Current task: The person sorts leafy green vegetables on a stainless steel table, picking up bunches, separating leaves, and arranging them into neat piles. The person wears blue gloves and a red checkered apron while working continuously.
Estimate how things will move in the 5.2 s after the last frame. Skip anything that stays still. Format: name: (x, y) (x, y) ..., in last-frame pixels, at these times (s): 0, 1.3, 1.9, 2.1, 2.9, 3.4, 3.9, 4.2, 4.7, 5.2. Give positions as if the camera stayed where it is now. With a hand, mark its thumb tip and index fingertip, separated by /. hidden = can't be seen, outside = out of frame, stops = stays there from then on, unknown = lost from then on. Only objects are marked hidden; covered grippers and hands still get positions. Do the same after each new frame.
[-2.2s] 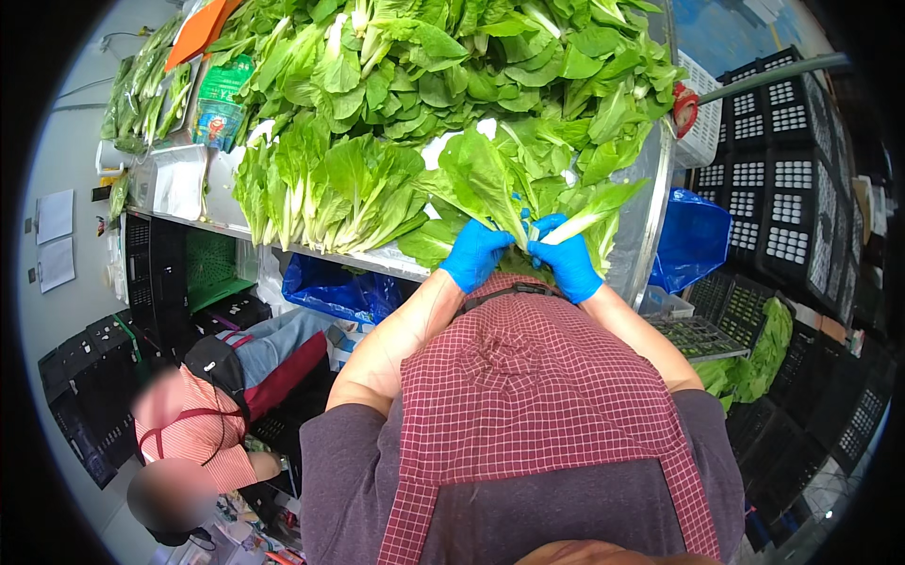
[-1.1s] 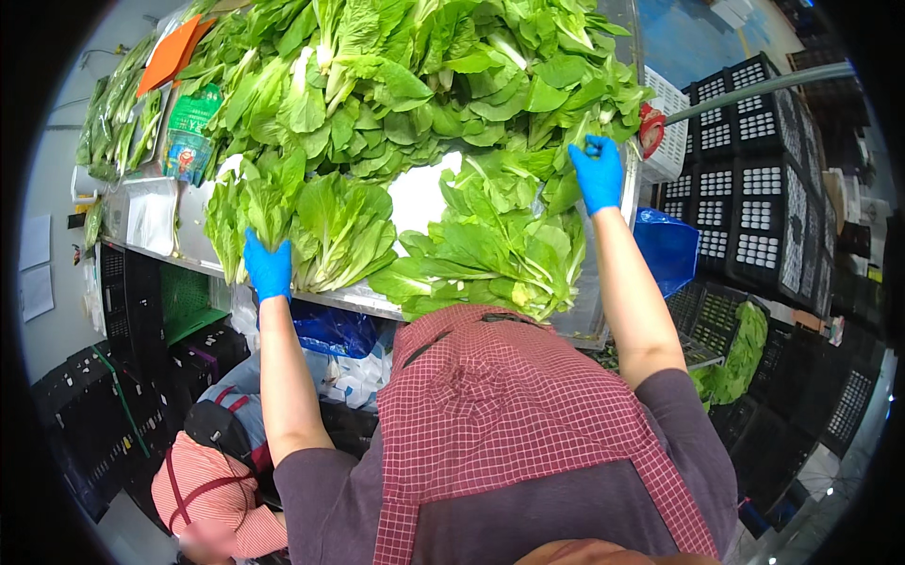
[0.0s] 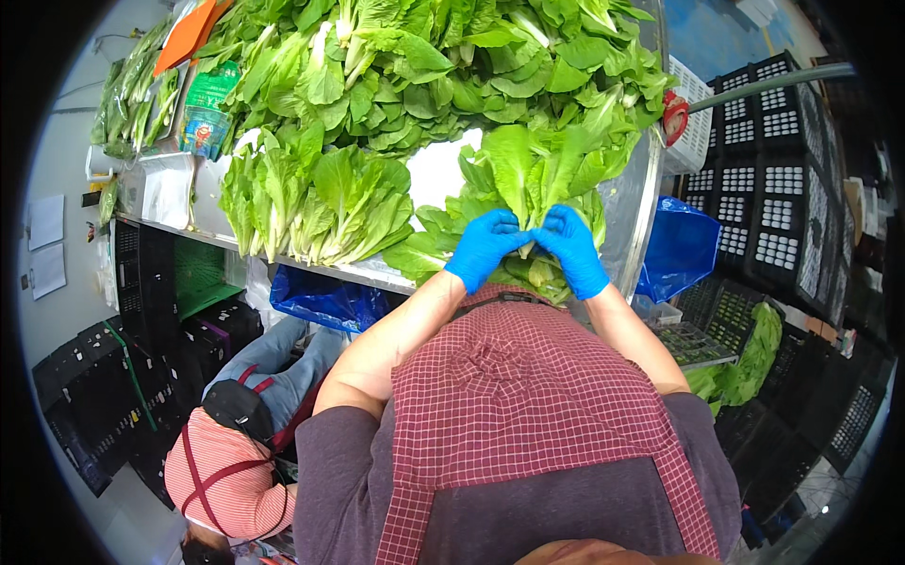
bok choy bunch: (533, 177) (416, 203) (431, 197) (437, 197) (490, 189) (481, 183) (474, 180) (455, 176) (314, 169) (277, 174)
thin-stemmed green leaf: hidden hidden hidden hidden hidden hidden (541, 184) (564, 211) hidden hidden
handful of leafy greens: hidden hidden hidden hidden hidden hidden hidden hidden (605, 84) (614, 116)
left hand: (525, 234)/(519, 220) (454, 217)/(455, 214) (469, 228)/(472, 222) (474, 227)/(475, 221) (510, 232)/(509, 233) (511, 231)/(503, 217) (491, 210)/(492, 196) (482, 206)/(485, 197) (364, 203)/(368, 202) (292, 217)/(258, 205)
right hand: (539, 230)/(543, 212) (539, 236)/(533, 216) (620, 140)/(625, 138) (621, 193)/(626, 197) (526, 241)/(524, 247) (519, 185)/(524, 168) (559, 188)/(560, 187) (576, 202)/(563, 196) (563, 231)/(559, 213) (582, 133)/(633, 141)

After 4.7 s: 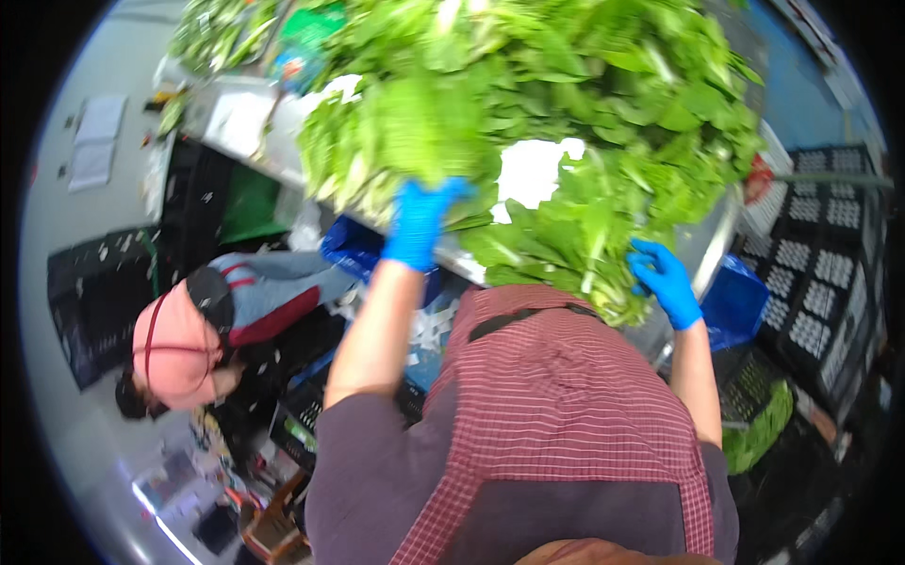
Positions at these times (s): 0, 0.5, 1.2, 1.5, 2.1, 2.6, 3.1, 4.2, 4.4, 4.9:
bok choy bunch: (421, 137) (363, 132) (359, 140) stops
handful of leafy greens: (707, 134) (703, 165) (694, 209) (651, 178) (639, 175) (639, 175) (639, 175) (639, 175) hidden hidden
bok choy bunch: hidden hidden hidden (592, 197) (546, 186) (540, 160) (528, 221) (503, 213) (505, 210) (510, 208)
left hand: (459, 184)/(461, 184) (370, 178)/(337, 157) (444, 205)/(415, 177) (520, 217)/(513, 180) (525, 210)/(516, 189) (551, 188)/(544, 188) (579, 249)/(586, 249) (547, 247)/(553, 235) (548, 243)/(553, 232) (563, 241)/(565, 232)
right hand: (637, 263)/(635, 244) (669, 172)/(711, 192) (694, 251)/(701, 214) (704, 186)/(720, 130) (586, 253)/(585, 232) (557, 238)/(557, 232) (591, 242)/(586, 244) (652, 224)/(642, 206) (653, 221)/(642, 203) (637, 237)/(634, 227)

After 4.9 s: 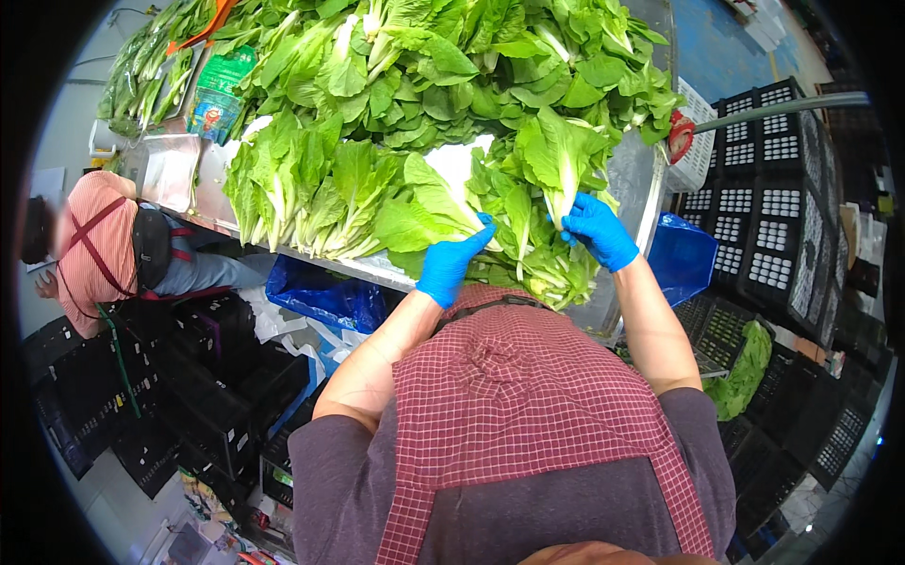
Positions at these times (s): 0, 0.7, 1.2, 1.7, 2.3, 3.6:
bok choy bunch: (430, 212) (470, 188) (454, 189) (441, 193) (278, 161) (279, 168)
left hand: (488, 233)/(490, 224) (508, 228)/(502, 224) (495, 231)/(494, 235) (500, 231)/(505, 235) (278, 194)/(249, 173) (505, 240)/(507, 221)
right hand: (563, 214)/(559, 206) (507, 245)/(528, 234) (521, 234)/(522, 229) (510, 248)/(512, 243) (539, 263)/(543, 238) (566, 222)/(561, 221)

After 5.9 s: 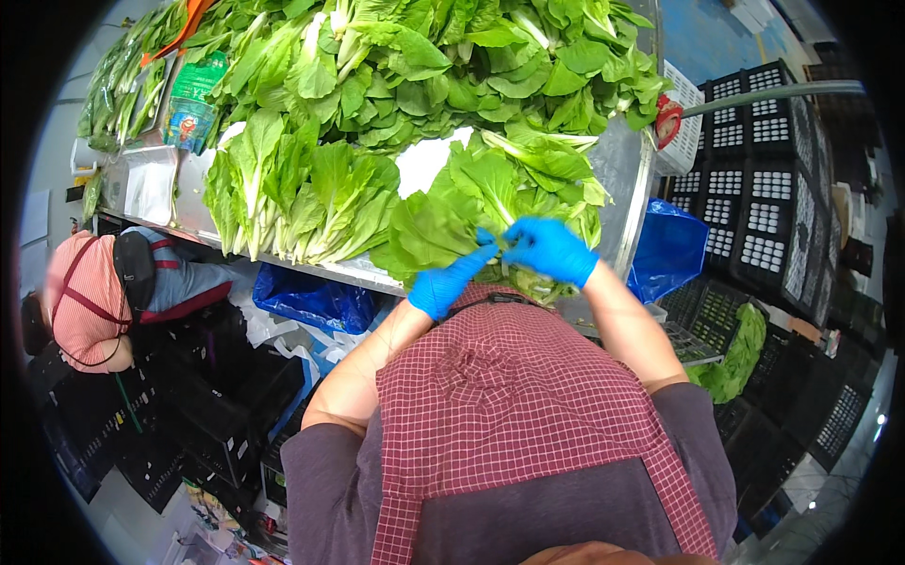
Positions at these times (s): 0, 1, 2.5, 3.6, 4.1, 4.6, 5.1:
bok choy bunch: (438, 230) (448, 197) (403, 165) (462, 173) (454, 171) (439, 172) (394, 166)
left hand: (486, 248)/(492, 237) (505, 226)/(512, 217) (461, 193)/(465, 190) (491, 222)/(484, 214) (492, 221)/(489, 215) (486, 224)/(494, 228) (445, 232)/(446, 219)
right hand: (510, 247)/(513, 242) (575, 198)/(570, 190) (580, 163)/(560, 153) (504, 229)/(503, 227) (498, 237)/(506, 228) (500, 234)/(494, 229) (509, 234)/(520, 248)

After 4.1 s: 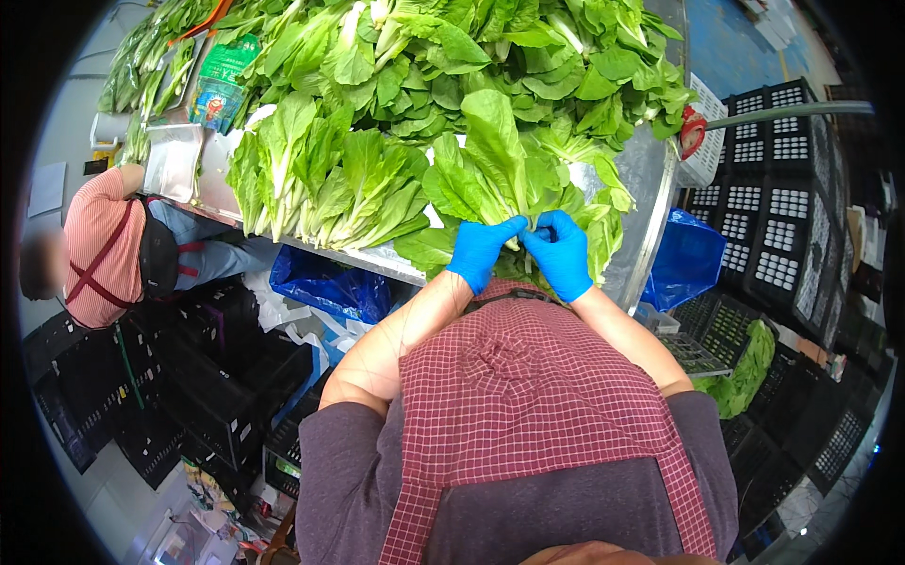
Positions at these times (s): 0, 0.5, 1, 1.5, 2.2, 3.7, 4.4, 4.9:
bok choy bunch: (484, 167) (470, 167) (428, 156) (277, 145) (283, 148) (283, 156) stops
bok choy bunch: hidden hidden hidden hidden (568, 145) (520, 181) (522, 175) (440, 206)
left hand: (518, 218)/(515, 212) (513, 220)/(520, 225) (474, 224)/(475, 212) (297, 171)/(301, 176) (290, 170)/(253, 161) (511, 270)/(524, 251) (542, 229)/(534, 236) (487, 215)/(491, 218)
right hand: (523, 235)/(531, 226) (526, 231)/(520, 227) (534, 233)/(543, 247) (551, 233)/(551, 216) (552, 153)/(585, 146) (543, 244)/(549, 235) (550, 241)/(545, 242) (584, 211)/(580, 203)

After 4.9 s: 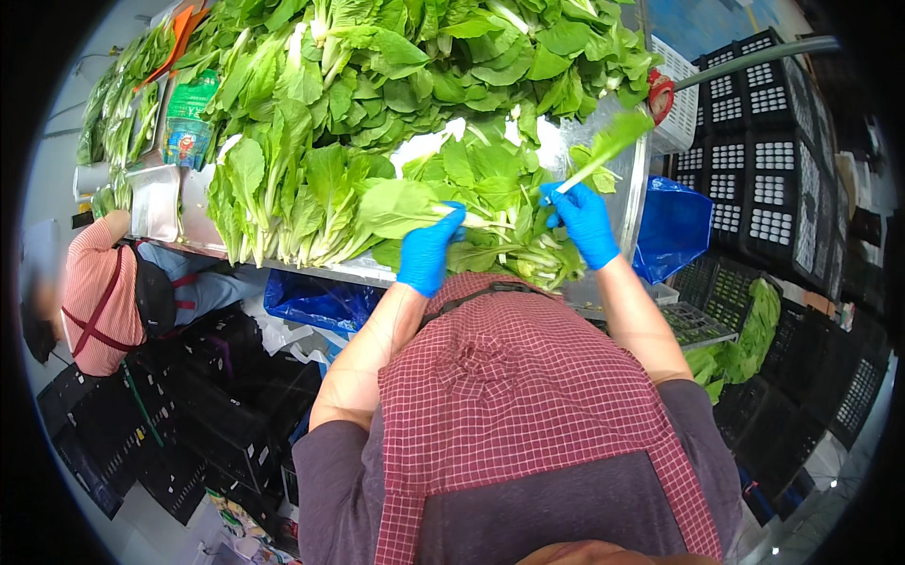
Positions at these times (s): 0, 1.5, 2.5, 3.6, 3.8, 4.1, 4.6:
bok choy bunch: (410, 209) (453, 191) (397, 199) (282, 170) stops
white-stemmed bok choy leaf: (611, 144) (586, 173) hidden hidden hidden hidden hidden
pile of loose leaves: (502, 209) (502, 209) (502, 209) (516, 201) (517, 202) (530, 203) (522, 224)
left hand: (455, 211)/(462, 214) (488, 211)/(491, 209) (460, 217)/(456, 211) (482, 215)/(477, 175) (468, 226)/(458, 182) (515, 207)/(509, 154) (499, 248)/(503, 202)
right hand: (557, 192)/(552, 185) (514, 223)/(510, 222) (514, 195)/(513, 204) (597, 188)/(600, 166) (591, 189)/(603, 165) (543, 189)/(562, 147) (545, 230)/(536, 188)

